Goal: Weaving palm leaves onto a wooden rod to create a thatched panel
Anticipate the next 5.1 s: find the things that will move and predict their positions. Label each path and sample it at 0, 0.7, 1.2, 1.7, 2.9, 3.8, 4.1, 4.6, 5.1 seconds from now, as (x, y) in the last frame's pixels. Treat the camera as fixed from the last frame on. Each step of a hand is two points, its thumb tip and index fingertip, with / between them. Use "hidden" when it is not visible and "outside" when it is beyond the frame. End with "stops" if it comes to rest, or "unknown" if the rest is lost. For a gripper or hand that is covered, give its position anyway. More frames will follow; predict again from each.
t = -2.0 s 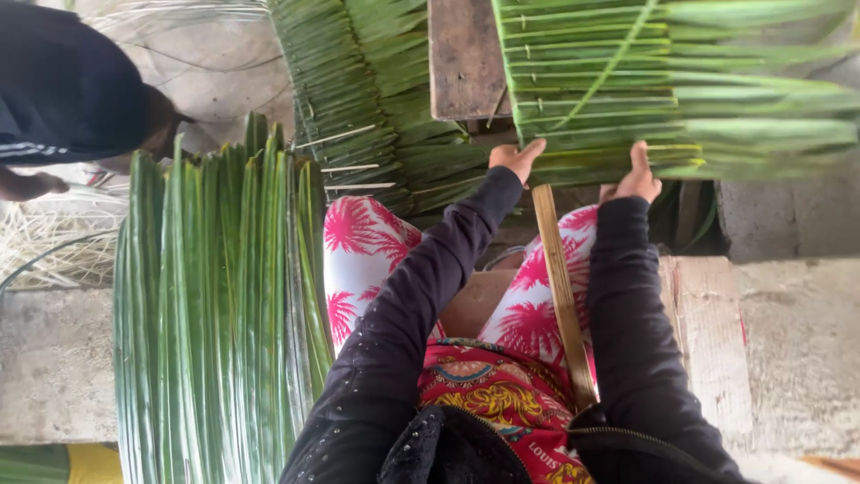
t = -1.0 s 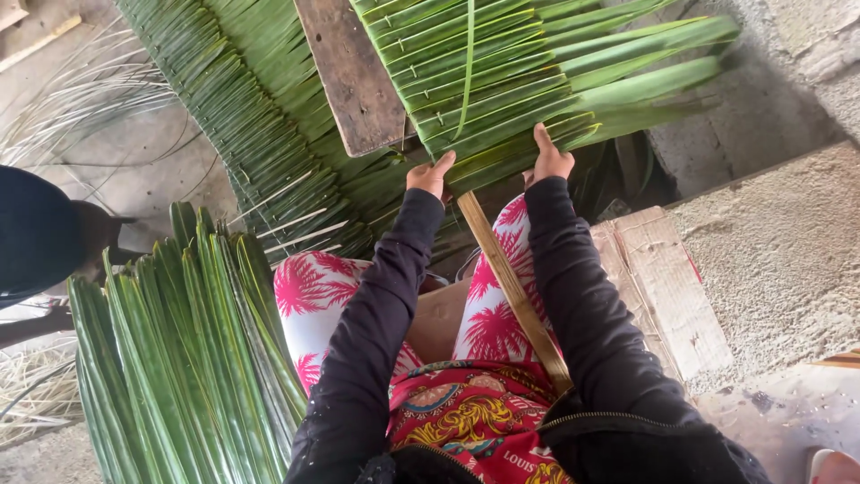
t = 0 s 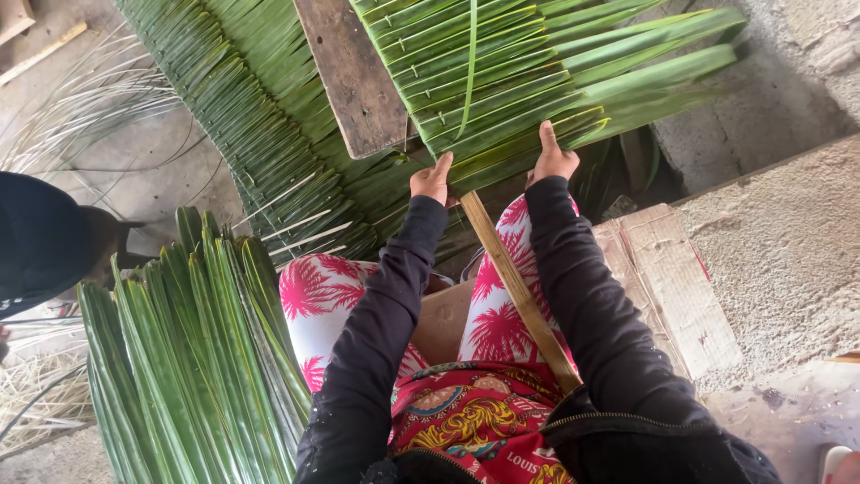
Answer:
palm thatch panel on a wooden rod: (484, 77) (479, 70) (484, 73) (486, 74) (484, 78) (488, 67) (490, 48) (481, 55) (480, 60)
thin pale green stitching strip: (472, 65) (472, 65) (472, 65) hidden (462, 141) (455, 126) (470, 96) (465, 124) (462, 129)
left hand: (449, 159)/(442, 174) (461, 155)/(450, 166) (432, 132)/(407, 126) unknown
right hand: (546, 127)/(551, 139) (510, 132)/(517, 156) (476, 146)/(493, 163) (466, 144)/(504, 168) (463, 145)/(493, 164) (483, 133)/(495, 151) (474, 104)/(489, 124) (479, 123)/(494, 144) (469, 121)/(489, 146)

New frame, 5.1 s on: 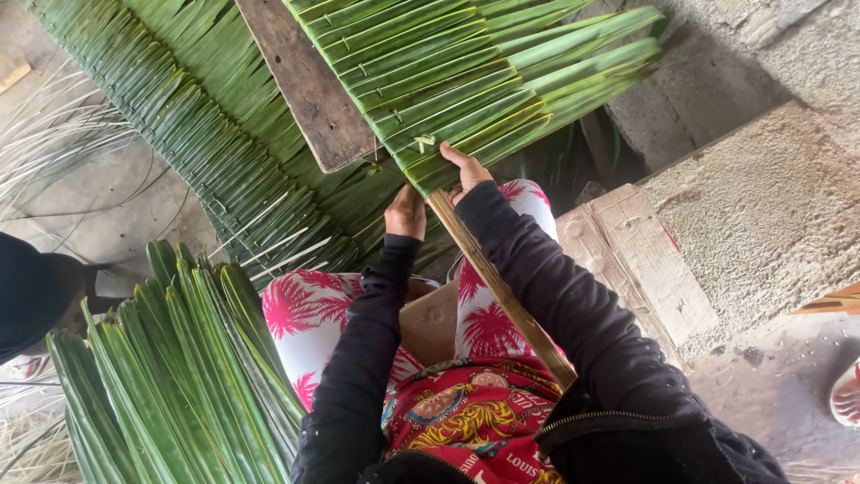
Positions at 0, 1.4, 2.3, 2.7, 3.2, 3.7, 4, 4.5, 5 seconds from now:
palm thatch panel on a wooden rod: (430, 78) (431, 96) (428, 93) (420, 97) (418, 96) (405, 92) (390, 98) (396, 64) (385, 71)
thin pale green stitching strip: (423, 142) (421, 156) (416, 193) (412, 222) (419, 237) (293, 330) stops
left hand: (422, 192)/(424, 198) (437, 194)/(430, 195) (398, 146)/(411, 143) (483, 221)/(489, 217) (512, 253)/(517, 250) (510, 258)/(464, 205) (446, 237)/(429, 211) (407, 244)/(411, 249) (413, 244)/(413, 252)
right hand: (427, 137)/(449, 158) (430, 149)/(446, 168) (434, 158)/(456, 171) (421, 157)/(457, 174) (417, 159)/(456, 172) (433, 198)/(445, 177) (463, 224)/(460, 218) (456, 180)/(450, 189) (477, 158)/(461, 167)

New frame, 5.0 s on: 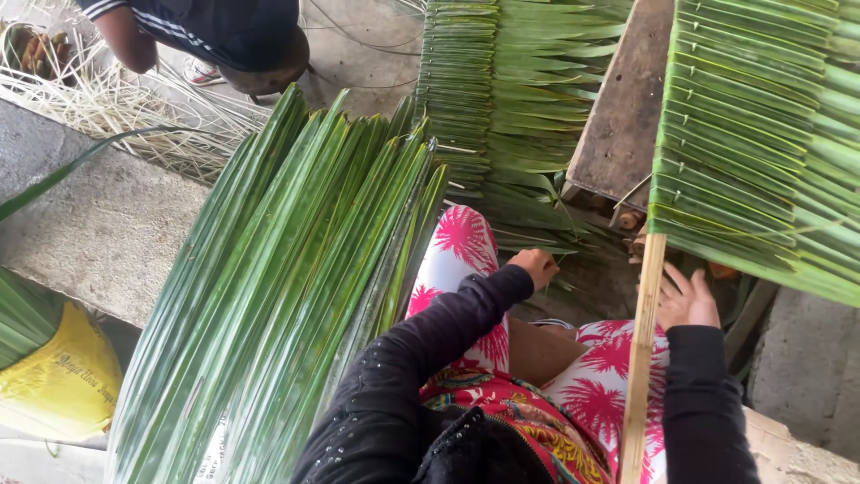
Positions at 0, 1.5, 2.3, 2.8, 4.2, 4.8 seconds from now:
left hand: (558, 268)/(549, 272) (286, 209)/(277, 209) (300, 203)/(292, 195) (347, 223)/(332, 224) (286, 189)/(257, 185) (284, 196)/(239, 186)
right hand: (697, 265)/(664, 258) (671, 270)/(670, 262) stops

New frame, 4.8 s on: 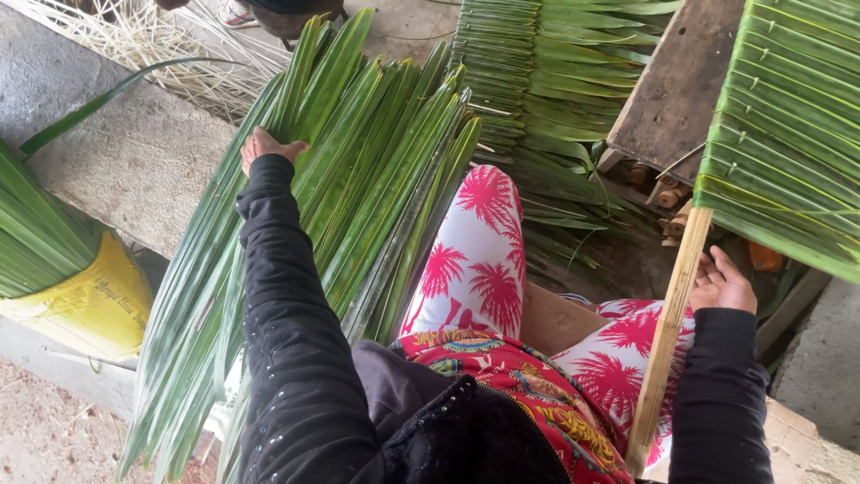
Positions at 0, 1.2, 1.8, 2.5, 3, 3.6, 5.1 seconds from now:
pair of long green palm leaves: (258, 195) (474, 234) (484, 240) (515, 197) (565, 202) (567, 203) (556, 206)
left hand: (309, 146)/(265, 132) (509, 202)/(516, 174) (512, 218)/(522, 191) (625, 271)/(644, 215) (649, 255)/(672, 220) (657, 257)/(678, 224) (659, 230)/(630, 228)
right hand: (717, 257)/(715, 249) (543, 203)/(539, 192) (542, 213)/(538, 211) (708, 248)/(684, 244) (724, 249)/(715, 250) (669, 236)/(654, 250) (689, 233)/(690, 251)

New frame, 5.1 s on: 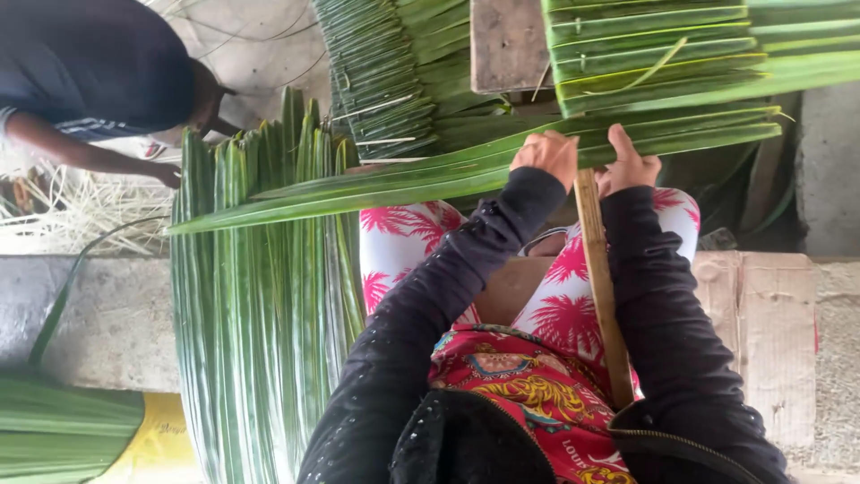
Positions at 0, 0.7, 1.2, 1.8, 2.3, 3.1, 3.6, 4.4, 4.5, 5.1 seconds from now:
palm thatch panel on a wooden rod: (652, 43) (652, 43) (672, 13) (657, 26) (660, 19) (667, 22) (659, 20) (624, 4) stops
pair of long green palm leaves: (477, 168) (634, 148) (690, 149) (692, 148) (699, 155) (692, 150) (683, 162) (680, 131) (682, 131) (674, 128)
left hand: (578, 140)/(554, 152) (593, 130)/(573, 137) (589, 130)/(569, 131) (579, 128)/(564, 129) (577, 126)/(564, 135) (544, 140)/(573, 149) (551, 167)/(575, 182) (545, 148)/(585, 170) (545, 148)/(586, 171) (538, 142)/(592, 173)
right hand: (609, 127)/(625, 141) (611, 129)/(607, 146) (666, 141)/(630, 173) (678, 121)/(672, 142) (676, 136)/(672, 163) (674, 126)/(668, 162) (666, 131)/(671, 175) (656, 98)/(674, 135) (654, 98)/(672, 134) (654, 98)/(666, 137)

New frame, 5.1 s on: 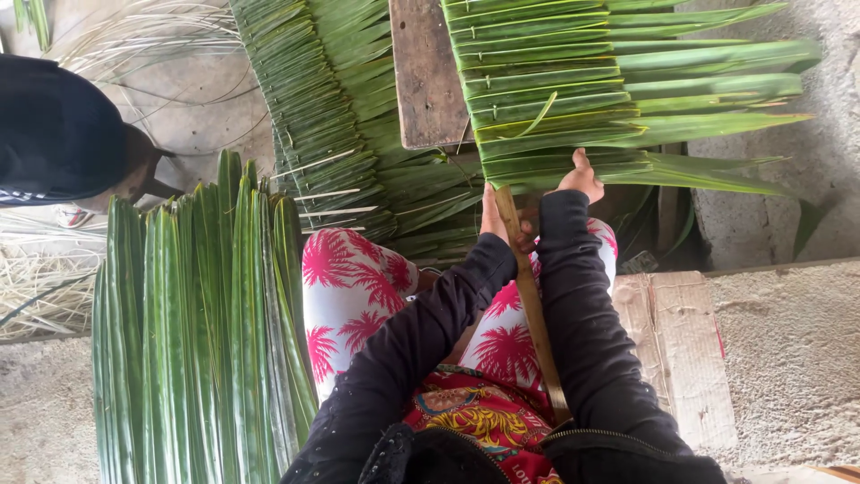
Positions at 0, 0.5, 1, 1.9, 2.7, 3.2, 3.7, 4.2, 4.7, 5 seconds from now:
thin pale green stitching strip: (537, 118) (537, 118) (537, 118) (537, 118) (537, 118) (537, 118) (494, 134) (502, 137) stops
left hand: (485, 184)/(535, 208) (488, 175)/(511, 194) (486, 172)/(510, 193) (513, 149)/(484, 155) (505, 148)/(488, 157) (529, 76)/(543, 53) (495, 135)/(495, 131) stops
right hand: (578, 141)/(593, 173) (576, 143)/(591, 175) (578, 140)/(589, 171) (583, 143)/(576, 172) (523, 141)/(538, 162) (520, 145)/(529, 161) (517, 140)/(537, 166) stops

